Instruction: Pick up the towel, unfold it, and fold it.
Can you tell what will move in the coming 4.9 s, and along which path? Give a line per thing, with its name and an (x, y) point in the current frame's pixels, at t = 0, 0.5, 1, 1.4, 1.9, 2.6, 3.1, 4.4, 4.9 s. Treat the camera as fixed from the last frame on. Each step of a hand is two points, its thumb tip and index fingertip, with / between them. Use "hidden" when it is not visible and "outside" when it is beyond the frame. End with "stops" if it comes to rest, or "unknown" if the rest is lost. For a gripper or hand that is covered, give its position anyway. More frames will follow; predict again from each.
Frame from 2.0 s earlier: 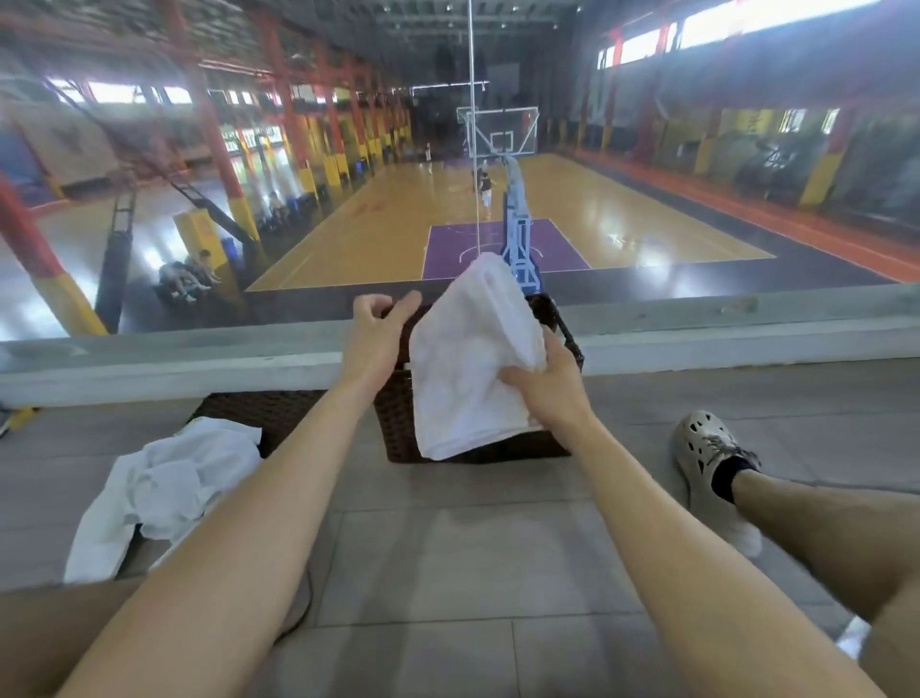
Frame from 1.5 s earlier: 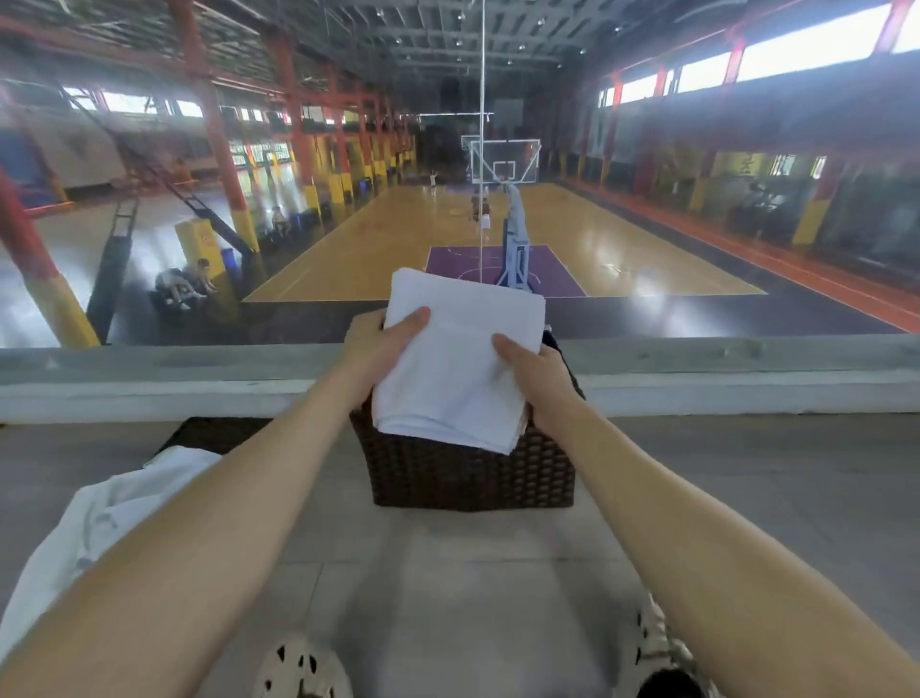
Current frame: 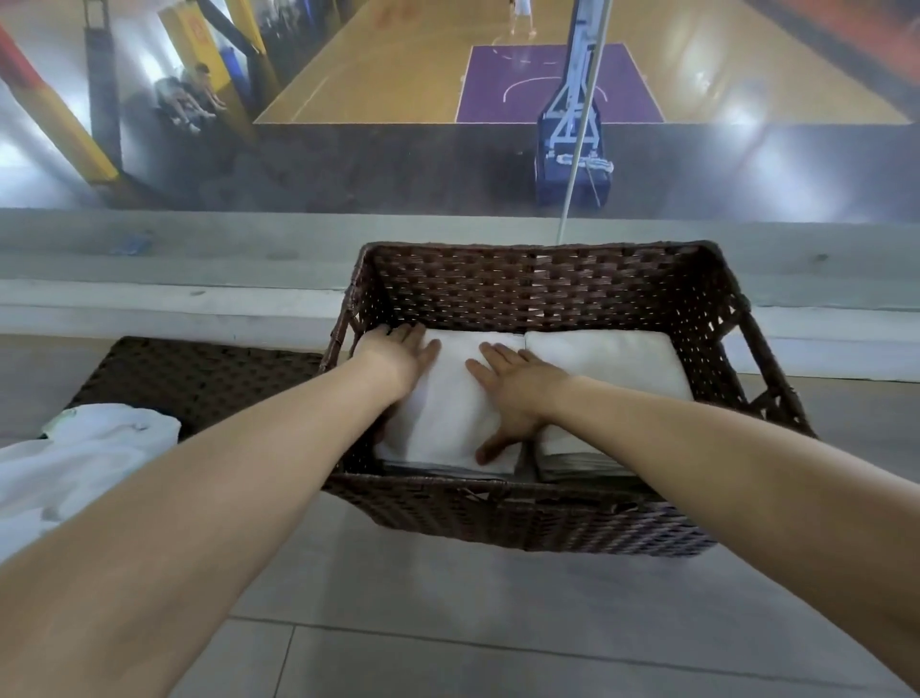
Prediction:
folded white towel: (451, 403) (455, 376) stops
white towel with blue tag: (65, 472) (65, 472) (122, 509) (108, 505) (392, 385) (398, 513) (483, 558) (404, 636) (495, 640)
left hand: (399, 388)/(436, 332) (167, 402)/(165, 356) (98, 650)/(86, 603) outside unknown
right hand: (475, 458)/(473, 355) (171, 434)/(189, 392) outside/(210, 658) (193, 614)/(208, 510) unknown

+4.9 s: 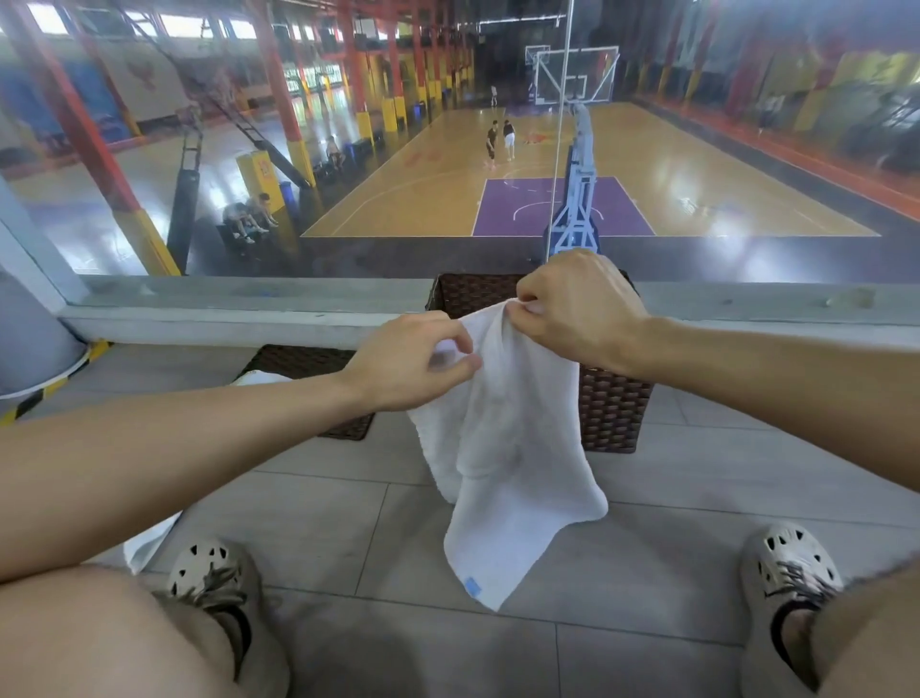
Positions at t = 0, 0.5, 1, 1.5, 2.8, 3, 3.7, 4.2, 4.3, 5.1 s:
white towel with blue tag: (510, 439) (533, 432) (498, 414) (495, 392) (499, 488) (491, 455) (498, 404) (491, 497) (492, 488) (495, 543)
left hand: (479, 360)/(466, 358) (436, 372)/(419, 375) (438, 308)/(415, 319) (413, 290)/(395, 288) (416, 389)/(420, 386) (405, 338)/(401, 334) (366, 237)/(365, 225) (407, 390)/(409, 388) (406, 398)/(410, 398) (422, 476)/(420, 463)
right hand: (527, 303)/(560, 321) (528, 297)/(546, 304) (578, 288)/(598, 299) (589, 280)/(614, 286) (591, 379)/(592, 378) (598, 333)/(601, 335) (652, 234)/(650, 228) (589, 393)/(592, 397) (594, 404)/(595, 407) (556, 495)/(573, 467)

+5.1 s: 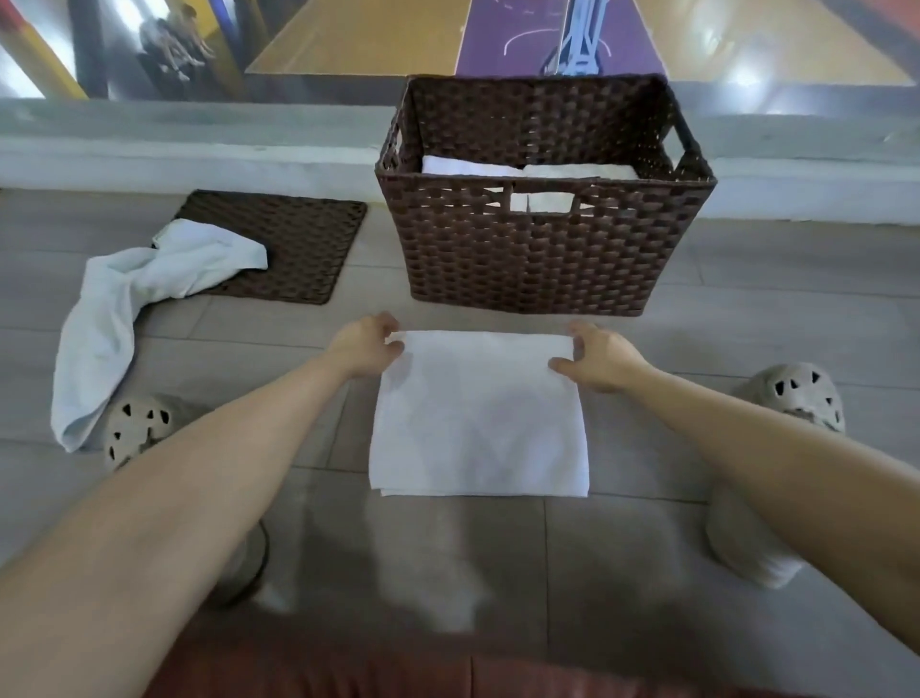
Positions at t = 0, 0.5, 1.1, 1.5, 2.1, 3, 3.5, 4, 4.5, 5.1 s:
white towel with blue tag: (480, 413) (481, 410) (452, 322) (424, 320) (457, 409) (520, 431) (504, 435) (500, 391) (500, 383) (487, 340)
left hand: (397, 344)/(394, 330) (412, 353)/(406, 346) (404, 234)/(420, 237) (355, 216)/(368, 218) (379, 462)/(372, 454) (450, 490)/(455, 461) (443, 494)/(446, 470) (430, 364)/(427, 371) (481, 434)/(490, 395) (475, 330)/(476, 321)
right hand: (551, 363)/(571, 332) (549, 358)/(547, 349) (521, 332)/(513, 312) (519, 308)/(526, 301) (538, 492)/(532, 448) (586, 509)/(565, 474) (567, 512)/(558, 457) (579, 380)/(580, 410) (576, 382)/(584, 398) (528, 316)/(538, 298)

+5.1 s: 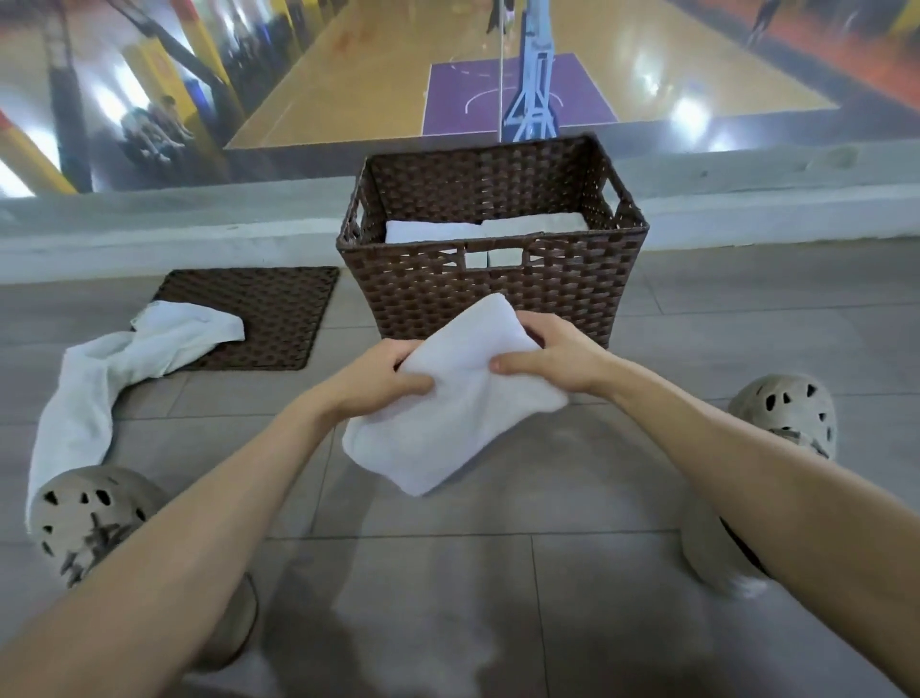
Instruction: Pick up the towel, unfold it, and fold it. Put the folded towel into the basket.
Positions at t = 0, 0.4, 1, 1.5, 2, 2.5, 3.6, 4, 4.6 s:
white towel with blue tag: (453, 393) (473, 344) (422, 88) (446, 150) (442, 256) (442, 258) (443, 229) stops
white towel with green print: (112, 367) (112, 367) (112, 367) (112, 367) (112, 367) (112, 367) (112, 367) (181, 386) (293, 169)
left hand: (439, 384)/(442, 375) (473, 328)/(479, 280) outside (437, 148)/(435, 158) (454, 236)/(422, 233) (451, 270)/(438, 220) (146, 415)/(67, 392) (139, 365)/(135, 368) (203, 24)/outside
right hand: (488, 367)/(498, 347) (509, 301)/(484, 281) outside (475, 56)/(472, 75) (465, 220)/(460, 235) (449, 263)/(451, 220) (240, 337)/(238, 326) (248, 325)/(252, 318) (425, 162)/(449, 153)

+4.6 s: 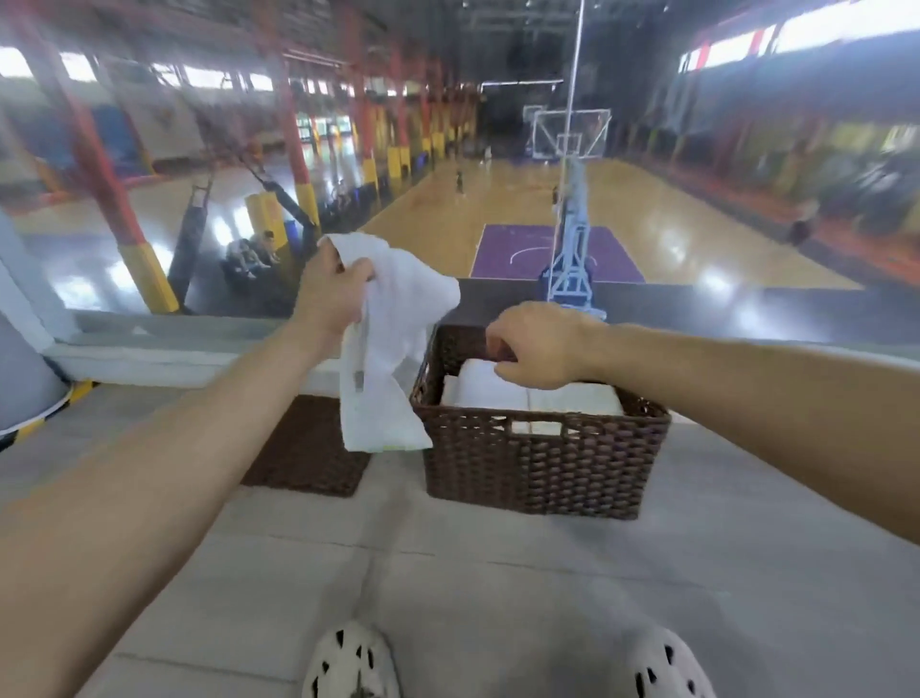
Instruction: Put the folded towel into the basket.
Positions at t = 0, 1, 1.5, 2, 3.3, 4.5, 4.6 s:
white towel with green print: (385, 338) (552, 480) (603, 563) (551, 518) (514, 579) (527, 572) (527, 566)
left hand: (365, 271)/(373, 254) (563, 413)/(537, 391) (520, 266)/(524, 271) (612, 348)/(583, 358) (562, 444)/(538, 449) (486, 393)/(447, 416) (476, 392)/(437, 417)
right hand: (497, 367)/(515, 361) (612, 408)/(609, 421) (785, 478)/(790, 508) (639, 360)/(648, 408) (599, 450)/(619, 468) (646, 482)/(615, 480) (632, 499)/(629, 501)

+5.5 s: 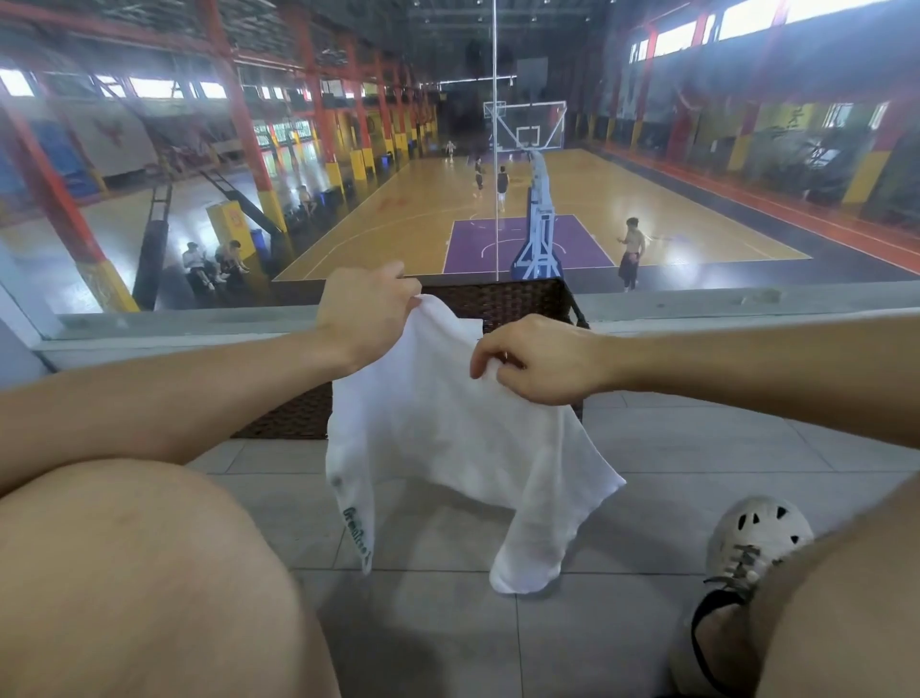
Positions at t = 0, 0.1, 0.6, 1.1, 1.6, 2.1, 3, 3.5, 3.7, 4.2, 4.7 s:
white towel with green print: (460, 425) (461, 427) (450, 428) (473, 429) (473, 439) (509, 416) (449, 414) (517, 429) (502, 413) (467, 426) (475, 428)
left hand: (412, 290)/(400, 301) (405, 289)/(394, 303) (405, 285)/(403, 295) (428, 292)/(423, 298) (431, 335)/(423, 325) (494, 376)/(476, 353) (482, 335)/(481, 342) (427, 387)/(415, 384) (418, 347)/(410, 357) (406, 328)/(407, 322) (452, 332)/(451, 326)
right hand: (499, 367)/(477, 376) (516, 359)/(465, 375) (507, 370)/(517, 330) (546, 365)/(550, 375) (500, 345)/(517, 342) (503, 310)/(518, 307) (492, 393)/(515, 383) (541, 322)/(545, 320) (551, 338)/(562, 334) (564, 403)/(597, 400) (511, 428)/(521, 409)

